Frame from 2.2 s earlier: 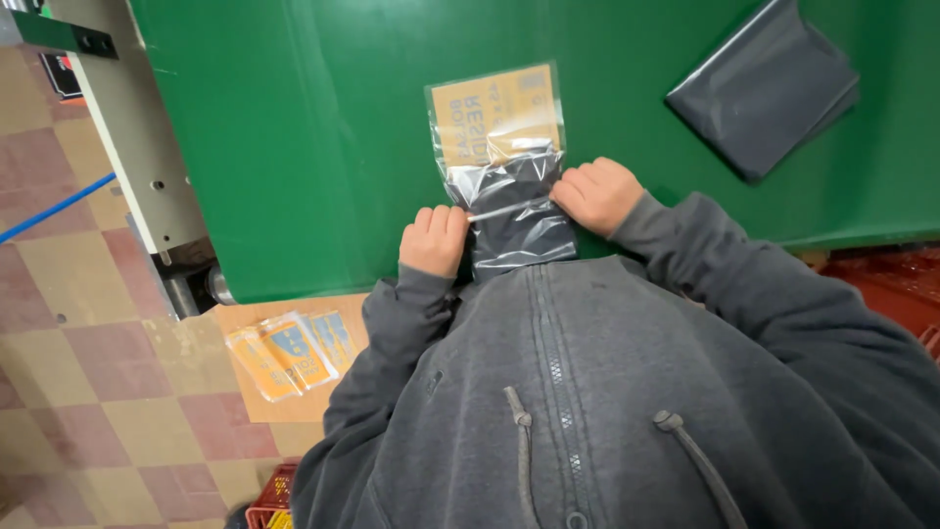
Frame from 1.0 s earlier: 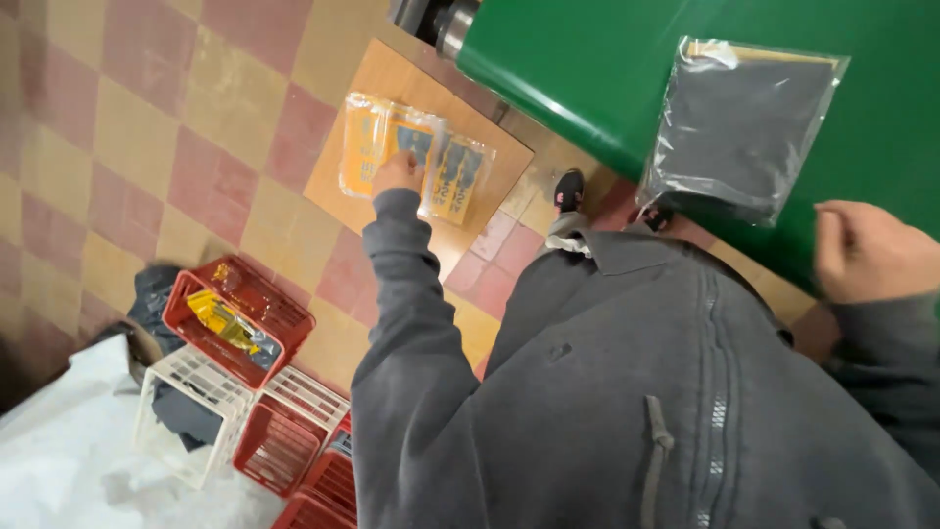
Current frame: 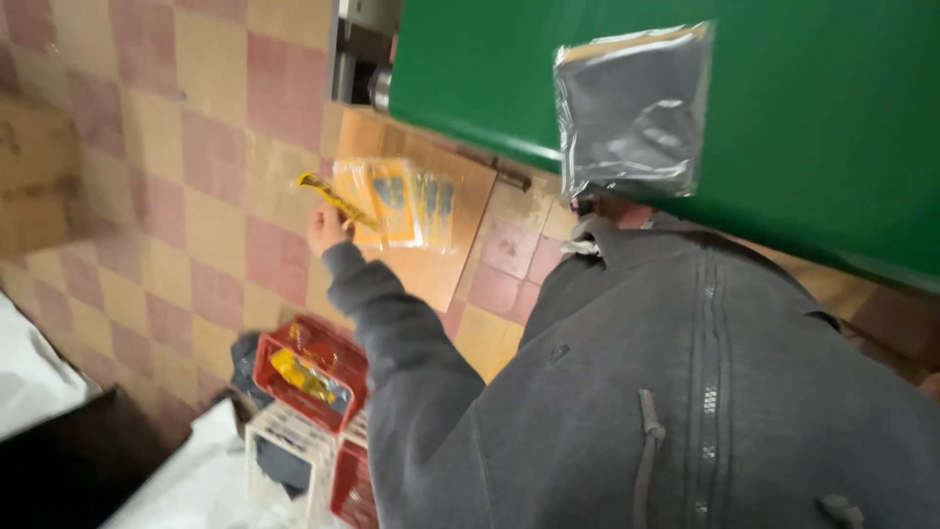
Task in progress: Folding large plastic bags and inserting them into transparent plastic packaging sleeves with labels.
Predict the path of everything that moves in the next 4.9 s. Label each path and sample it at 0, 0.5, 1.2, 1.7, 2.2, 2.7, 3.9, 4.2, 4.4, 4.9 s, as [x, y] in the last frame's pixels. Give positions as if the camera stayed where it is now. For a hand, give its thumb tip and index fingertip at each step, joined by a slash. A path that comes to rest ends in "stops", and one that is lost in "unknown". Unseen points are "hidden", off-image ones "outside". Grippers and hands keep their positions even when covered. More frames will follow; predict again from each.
folded black plastic bag: hidden [911, 171] [882, 205] [818, 199] [900, 217] [837, 243] [611, 87] [620, 80] [623, 75] hidden
clear sleeve with yellow label: [338, 201] [725, 47] [796, 54] [809, 44] [794, 97] [740, 158] [579, 84] [589, 84] [589, 77] [690, 249]
left hand: [336, 198]/[335, 200] [726, 116]/[718, 111] [784, 144]/[825, 87] [817, 107]/[840, 89] [700, 154]/[700, 135] [651, 223]/[649, 215] [542, 186]/[545, 161] [550, 161]/[555, 158] [552, 158]/[554, 157] [690, 228]/[712, 225]

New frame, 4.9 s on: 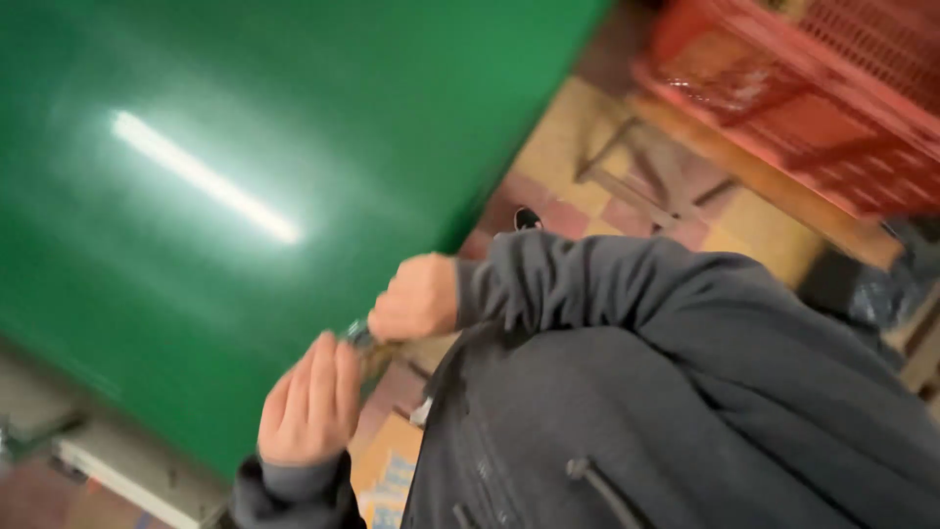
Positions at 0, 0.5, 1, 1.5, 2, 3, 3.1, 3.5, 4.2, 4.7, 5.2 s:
clear sleeve with yellow label: [367, 345] [709, 174] outside outside outside hidden hidden hidden hidden hidden hidden
large black plastic bag: hidden hidden hidden hidden hidden outside outside outside outside [269, 79] [276, 86]
left hand: [347, 343]/[343, 334] [702, 220]/[708, 187] [564, 188]/[569, 168] [552, 162]/[551, 142] [529, 176]/[525, 160] [357, 308]/[365, 321] [352, 311]/[351, 324] [416, 274]/[368, 239] [451, 227]/[404, 185] [432, 192]/[402, 189] [399, 250]/[390, 242]
right hand: [372, 313]/[386, 312] [726, 178]/[716, 153] outside outside outside [377, 194]/[396, 197] [370, 212]/[375, 203] [460, 199]/[400, 142] [510, 109]/[453, 30] [460, 70]/[465, 47] [548, 140]/[491, 76]

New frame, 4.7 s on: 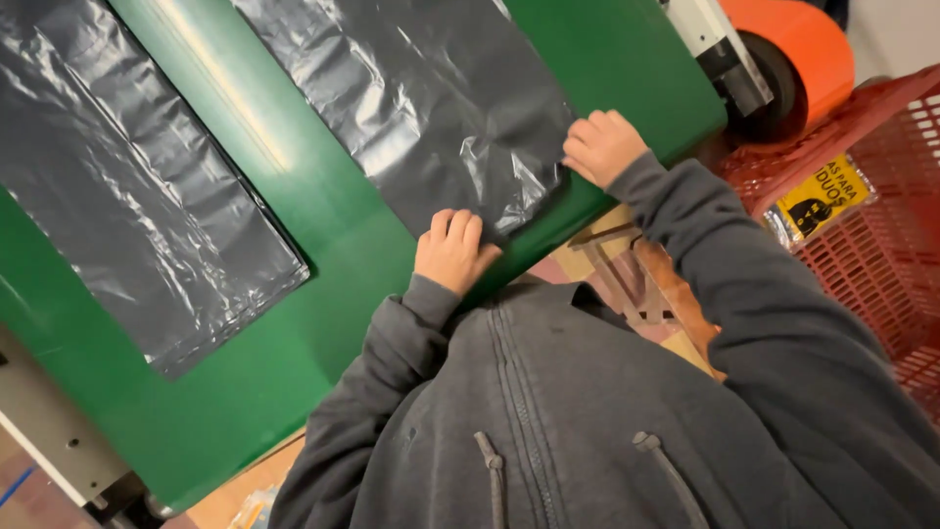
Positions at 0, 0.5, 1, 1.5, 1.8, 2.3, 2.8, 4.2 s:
large black plastic bag: [419, 96] [437, 105] [381, 18] outside outside [359, 10] [352, 47] [470, 98]
left hand: [495, 239]/[473, 225] [461, 272]/[456, 262] [253, 7]/[250, 20] [355, 1]/outside [219, 37]/[292, 21] [215, 32]/[298, 27] [235, 77]/[296, 70] [425, 104]/[414, 114]
right hand: [558, 161]/[569, 146] [612, 246]/[593, 182] outside outside outside outside [435, 18]/outside [517, 114]/[518, 109]

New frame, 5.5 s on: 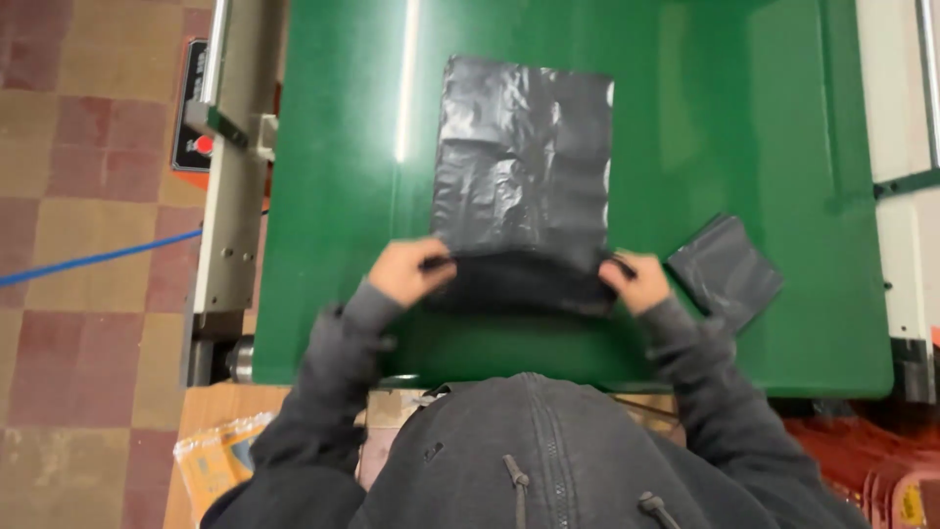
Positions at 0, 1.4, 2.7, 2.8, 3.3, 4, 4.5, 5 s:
large black plastic bag: [523, 191] [498, 227] [504, 238] [507, 241] [503, 223] [529, 244] [606, 254] [647, 279]
left hand: [455, 271]/[447, 257] [458, 199]/[437, 174] [474, 182]/[464, 175] [507, 197]/[504, 171] [493, 244]/[488, 239] [521, 209]/[497, 214] [497, 276]/[489, 264] [296, 421]/[284, 426]
right hand: [599, 269]/[609, 271] [609, 218]/[604, 206] [637, 174]/[651, 144] [580, 179]/[586, 151] [548, 225]/[564, 183] [576, 245]/[577, 248] [568, 242]/[562, 227] [602, 258]/[612, 260]

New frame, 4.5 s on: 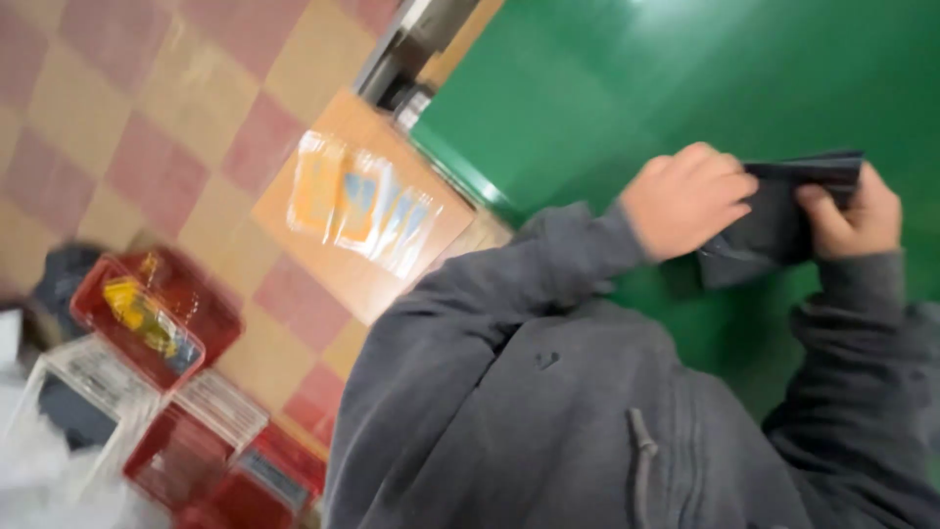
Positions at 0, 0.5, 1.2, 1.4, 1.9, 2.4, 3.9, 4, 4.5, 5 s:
large black plastic bag: [923, 368] [923, 368] [923, 368] [923, 368] [923, 368] [923, 368] [923, 368] [913, 364] [882, 351] [854, 340]
large black plastic bag: [778, 217] [761, 251] [743, 245] [744, 295] [739, 286] [675, 260] [666, 287] [695, 259] [623, 204] [623, 204]
clear sleeve with yellow label: hidden [353, 192] [356, 192] [411, 119] [721, 149] [727, 145] [668, 280] [695, 257] [623, 200] [623, 200]
clear sleeve with yellow label: hidden hidden hidden hidden hidden hidden hidden hidden [333, 195] [282, 150]
left hand: [728, 210]/[731, 192] [386, 214]/[374, 213] [345, 197]/[344, 198] [434, 164]/[436, 159] [708, 200]/[701, 193] [703, 210]/[724, 203] [587, 332]/[574, 319] [627, 266]/[625, 264] [365, 216]/[351, 217] [304, 178]/[301, 170]
right hand: [805, 203]/[814, 182] [801, 232]/[808, 239] [788, 237]/[786, 224] [783, 288]/[783, 279] [769, 285]/[765, 281] [691, 244]/[708, 228] [669, 358]/[681, 362] [770, 313]/[771, 326] unknown

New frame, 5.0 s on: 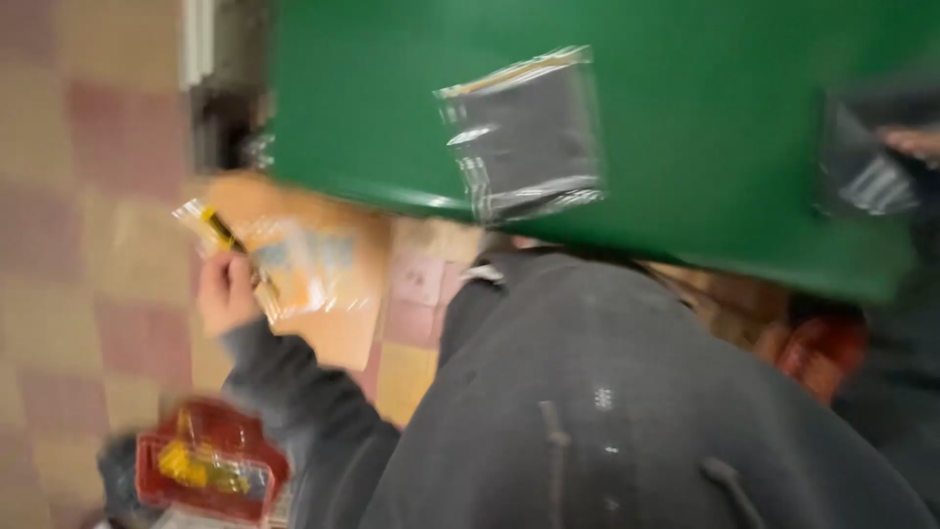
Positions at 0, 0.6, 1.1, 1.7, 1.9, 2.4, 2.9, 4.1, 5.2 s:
large black plastic bag: [878, 147] [838, 160] [747, 231] [688, 219] [678, 235] [723, 220] [705, 224] [590, 48] hidden
clear sleeve with yellow label: [223, 238] [666, 95] [701, 91] [713, 95] [717, 110] [702, 152] [686, 191] [580, 48] [833, 279]
left hand: [257, 252]/[251, 246] [669, 167]/[676, 143] [718, 176]/[714, 145] [720, 156]/[732, 148] [745, 190]/[754, 180] [664, 183]/[639, 179] [611, 248]/[593, 237] [569, 156]/[590, 106] [853, 337]/[825, 294]
right hand: [845, 97]/[918, 85] [869, 180]/[880, 166] [748, 238]/[764, 222] [682, 209]/[694, 186] [688, 208]/[692, 207] [735, 202]/[734, 208] [706, 254]/[714, 260] [655, 110]/[661, 110] [792, 283]/[810, 283]

